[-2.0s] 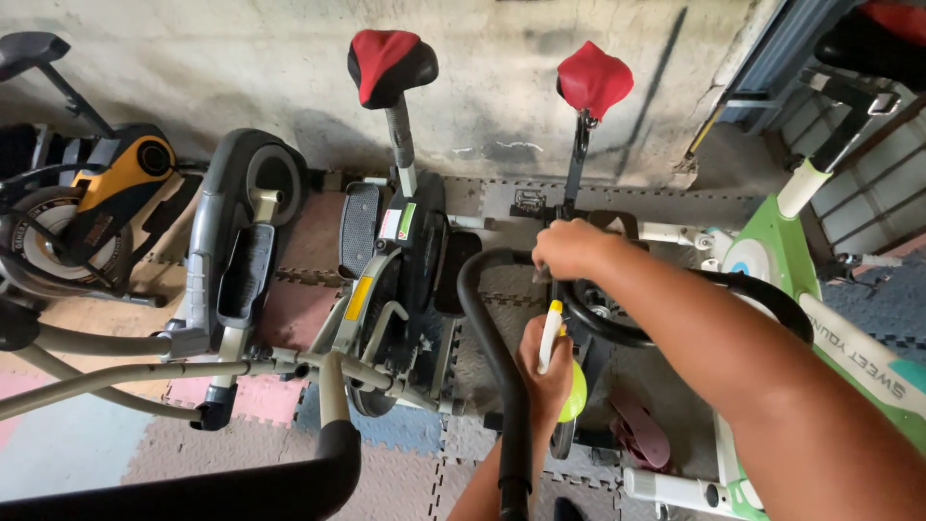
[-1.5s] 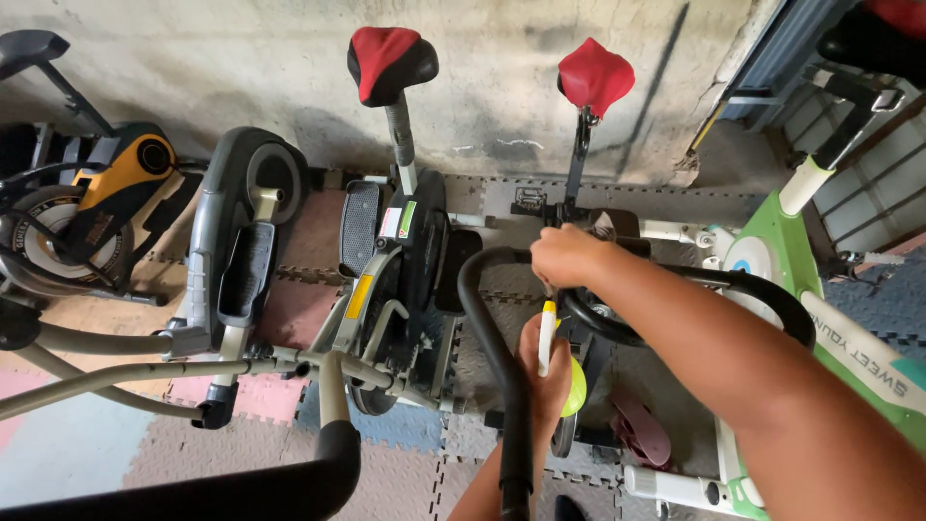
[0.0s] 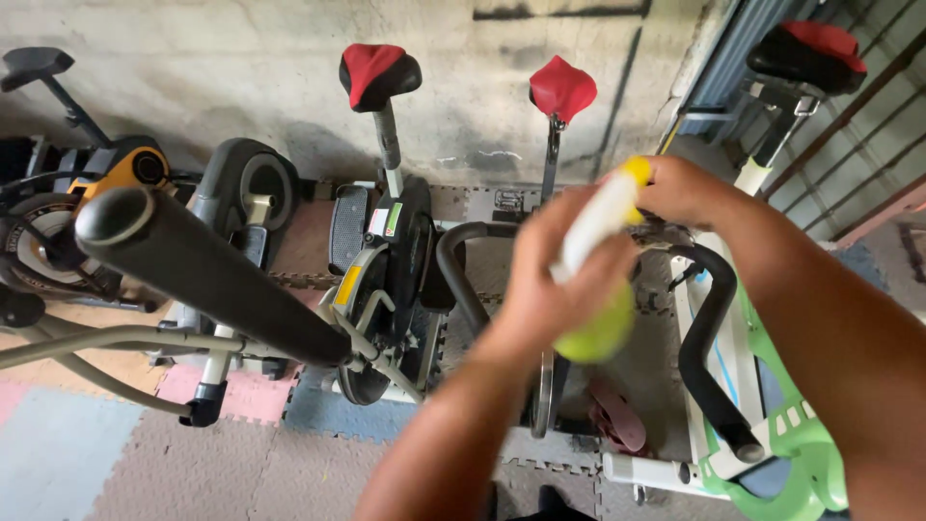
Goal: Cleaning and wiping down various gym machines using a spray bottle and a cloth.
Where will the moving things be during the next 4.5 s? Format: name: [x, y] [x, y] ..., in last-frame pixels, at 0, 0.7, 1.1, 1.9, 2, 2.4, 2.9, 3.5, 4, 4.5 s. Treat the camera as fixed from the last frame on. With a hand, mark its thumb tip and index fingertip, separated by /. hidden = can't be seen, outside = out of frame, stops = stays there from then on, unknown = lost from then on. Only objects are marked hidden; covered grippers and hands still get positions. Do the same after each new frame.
yellow spray bottle with white trigger head: [596, 275] [460, 213] [486, 194] [498, 212] [500, 208] [499, 229] [500, 261] [495, 265] [495, 255] [499, 245]
dirty brown-grey cloth: [654, 226] [527, 226] [521, 248] [534, 235] [530, 224] [539, 245] [546, 184] [528, 212] [537, 222] [543, 222]
left hand: [624, 244]/[607, 197] [509, 202]/[513, 189] [501, 160]/[498, 143] [526, 181]/[514, 171] [527, 178]/[520, 168] [521, 200]/[506, 184] [517, 236]/[519, 224] [515, 246]/[515, 240] [514, 248]/[520, 241] [511, 230]/[517, 205]
right hand: [624, 200]/[603, 186] [526, 235]/[517, 226] [539, 258]/[515, 263] [535, 242]/[516, 242] [520, 222]/[510, 215] [562, 253]/[541, 248] [559, 186]/[552, 171] [543, 213]/[531, 205] [552, 224]/[541, 221] [549, 233]/[546, 226]

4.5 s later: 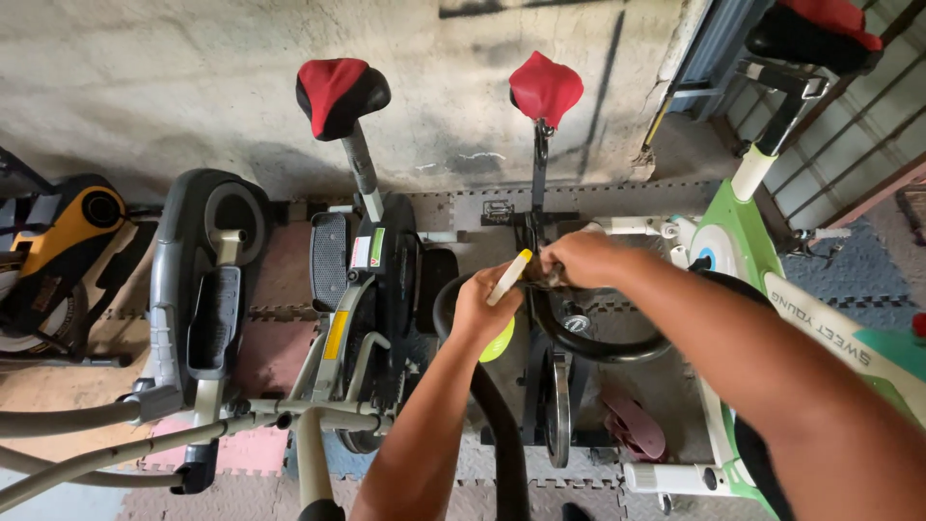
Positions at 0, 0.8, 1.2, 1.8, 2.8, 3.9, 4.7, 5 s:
yellow spray bottle with white trigger head: [501, 310] [493, 282] [516, 256] [499, 241] [498, 221] [522, 246] [512, 256] [513, 237]
dirty brown-grey cloth: [547, 271] [587, 238] [583, 258] [596, 269] [606, 238] [555, 223] [558, 233] [544, 222]
left hand: [513, 292]/[516, 261] [516, 266]/[526, 236] [542, 246]/[562, 214] [540, 259]/[563, 234] [535, 223]/[549, 197] [539, 240]/[539, 219] [535, 232]/[519, 236] [528, 235]/[513, 229]
right hand: [554, 284]/[550, 274] [610, 248]/[590, 237] [601, 255]/[589, 254] [621, 277]/[607, 275] [627, 244]/[610, 233] [558, 220]/[552, 214] [577, 238]/[561, 236] [561, 231]/[545, 226]

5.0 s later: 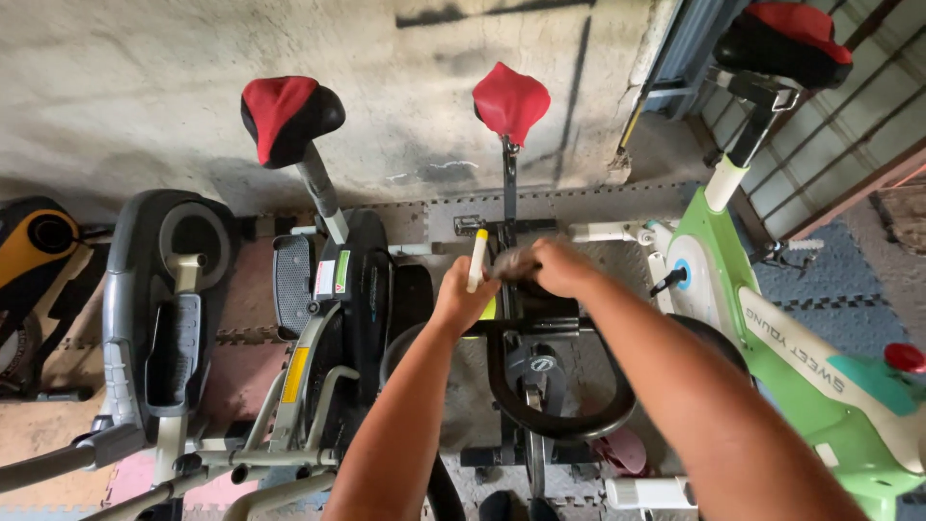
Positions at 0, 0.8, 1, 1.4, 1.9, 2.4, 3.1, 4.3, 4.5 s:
yellow spray bottle with white trigger head: [482, 285] [488, 273] [493, 287] [484, 311] [492, 360] [609, 452] outside [571, 471] [557, 476]
dirty brown-grey cloth: [515, 265] [536, 284] [538, 295] [540, 315] [553, 321] [680, 285] [654, 396] [646, 434] [611, 431]
left hand: [497, 283]/[481, 276] [501, 282]/[493, 258] [509, 290]/[497, 265] [508, 316]/[489, 283] [517, 366]/[501, 327] [652, 447]/[625, 397] outside/[604, 515] [582, 479]/[572, 451] [578, 481]/[561, 448]
right hand: [534, 274]/[517, 268] [565, 289]/[540, 290] [521, 287]/[509, 279] [567, 335]/[543, 337] [568, 334]/[552, 334] [698, 285]/[696, 244] [675, 407]/[672, 374] [619, 477]/[621, 427] [613, 450]/[635, 415]

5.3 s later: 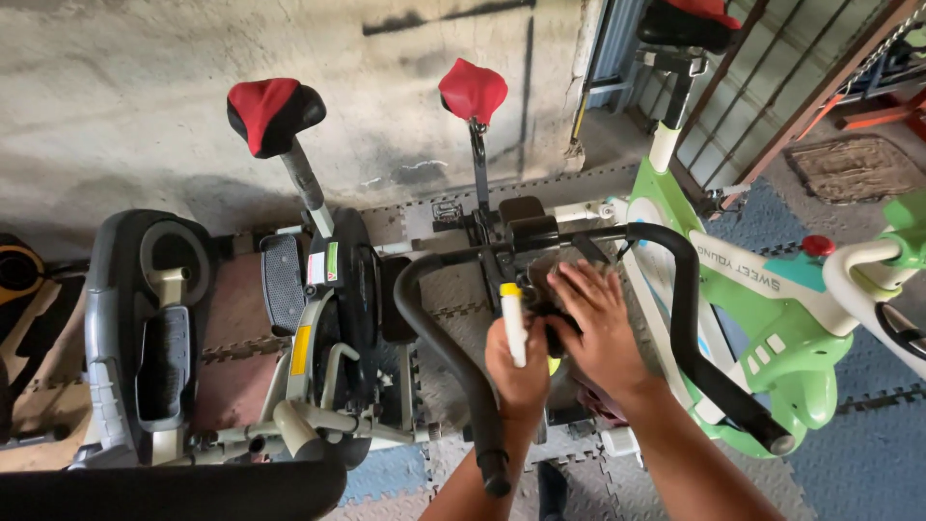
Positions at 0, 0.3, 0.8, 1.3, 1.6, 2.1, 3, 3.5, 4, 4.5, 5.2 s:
yellow spray bottle with white trigger head: [521, 336] [507, 331] [511, 332] [500, 333] [517, 330] [495, 335] [503, 335] [522, 338] [531, 342] [542, 353] [559, 383]
dirty brown-grey cloth: [558, 289] [571, 291] [572, 288] [533, 291] [580, 283] [526, 297] [514, 289] [553, 274] [606, 246] [594, 276] [594, 421]
left hand: [543, 324]/[535, 324] [521, 318]/[518, 320] [525, 318]/[518, 322] [521, 322]/[511, 330] [533, 322]/[529, 322] [509, 330]/[509, 319] [515, 340]/[506, 325] [546, 335]/[530, 327] [549, 337]/[537, 334] [558, 357]/[547, 345] [577, 367]/[562, 367]
right hand: [555, 321]/[553, 278] [569, 314]/[591, 278] [567, 313]/[583, 261] [561, 323]/[546, 284] [536, 316]/[530, 277] [527, 324]/[516, 285] [538, 306]/[519, 276] [570, 297]/[573, 268] [615, 243]/[606, 236] [606, 284]/[614, 273] [597, 440]/[591, 385]

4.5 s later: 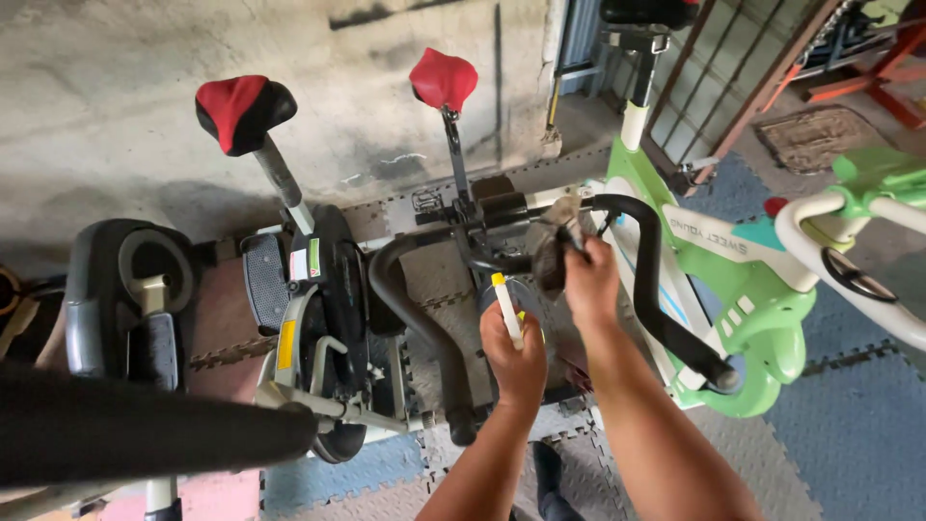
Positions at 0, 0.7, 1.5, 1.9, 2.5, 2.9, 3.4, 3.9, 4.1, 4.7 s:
yellow spray bottle with white trigger head: [511, 316] [530, 343] [520, 286] [510, 282] [507, 297] [507, 294] [507, 302] [514, 315] [512, 322] [503, 320]
dirty brown-grey cloth: [558, 243] [567, 378] hidden hidden [542, 239] [508, 176] [495, 198] [536, 216] [509, 245] [510, 215]
left hand: [525, 318]/[515, 308] [546, 327]/[532, 328] [544, 268]/[515, 241] [526, 255]/[511, 251] [511, 280]/[502, 276] [507, 270]/[501, 262] [511, 285]/[507, 280] [516, 295]/[513, 296] [517, 305]/[507, 287] [510, 306]/[504, 291]
right hand: [570, 249]/[578, 239] [571, 395]/[563, 345] [509, 316]/[530, 274] [501, 311]/[518, 275] [531, 260]/[532, 231] [503, 208]/[498, 178] [502, 236]/[480, 214] [529, 222]/[529, 218] [508, 243]/[500, 235] [495, 251]/[474, 224]

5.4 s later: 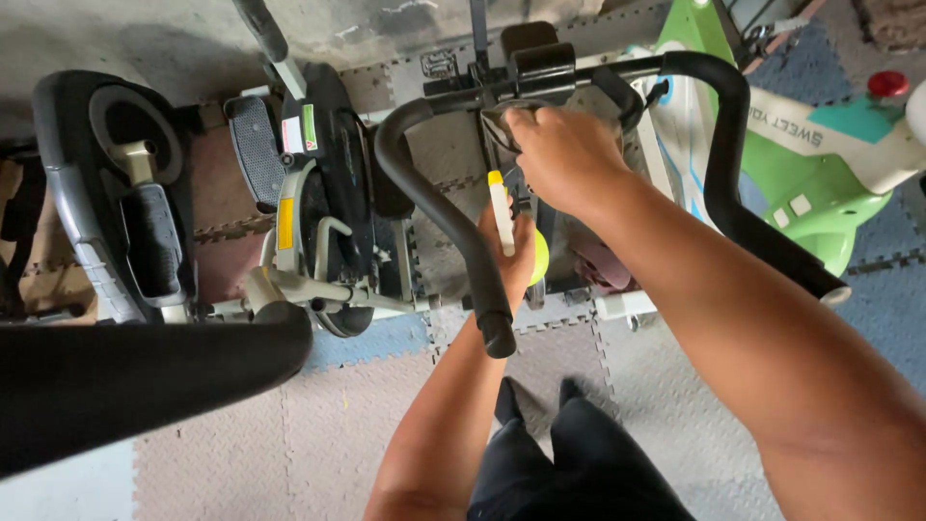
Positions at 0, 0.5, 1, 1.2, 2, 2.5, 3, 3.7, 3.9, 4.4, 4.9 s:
yellow spray bottle with white trigger head: [517, 234] [517, 240] [557, 247] [582, 244] [595, 223] [616, 189] stops
dirty brown-grey cloth: [509, 124] [483, 179] [492, 146] [543, 153] [587, 60] [513, 77] [533, 77] [519, 87] [499, 68] [561, 58] [579, 96]
left hand: [527, 222]/[504, 200] [552, 220]/[542, 201] [570, 235]/[567, 219] [594, 240]/[583, 205] [605, 217]/[601, 198] [628, 199]/[631, 160] [625, 203]/[619, 164] [628, 218]/[619, 178] [627, 214]/[620, 171] [626, 217]/[615, 179] [627, 208]/[622, 173]
right hand: [520, 163]/[518, 122] [479, 146]/[480, 140] [522, 180]/[498, 133] [575, 191]/[535, 137] [615, 66]/[587, 67] [524, 110]/[491, 89] [573, 93]/[540, 103] [556, 93]/[527, 99] [515, 73]/[493, 65] [580, 71]/[560, 55] [606, 91]/[582, 102]

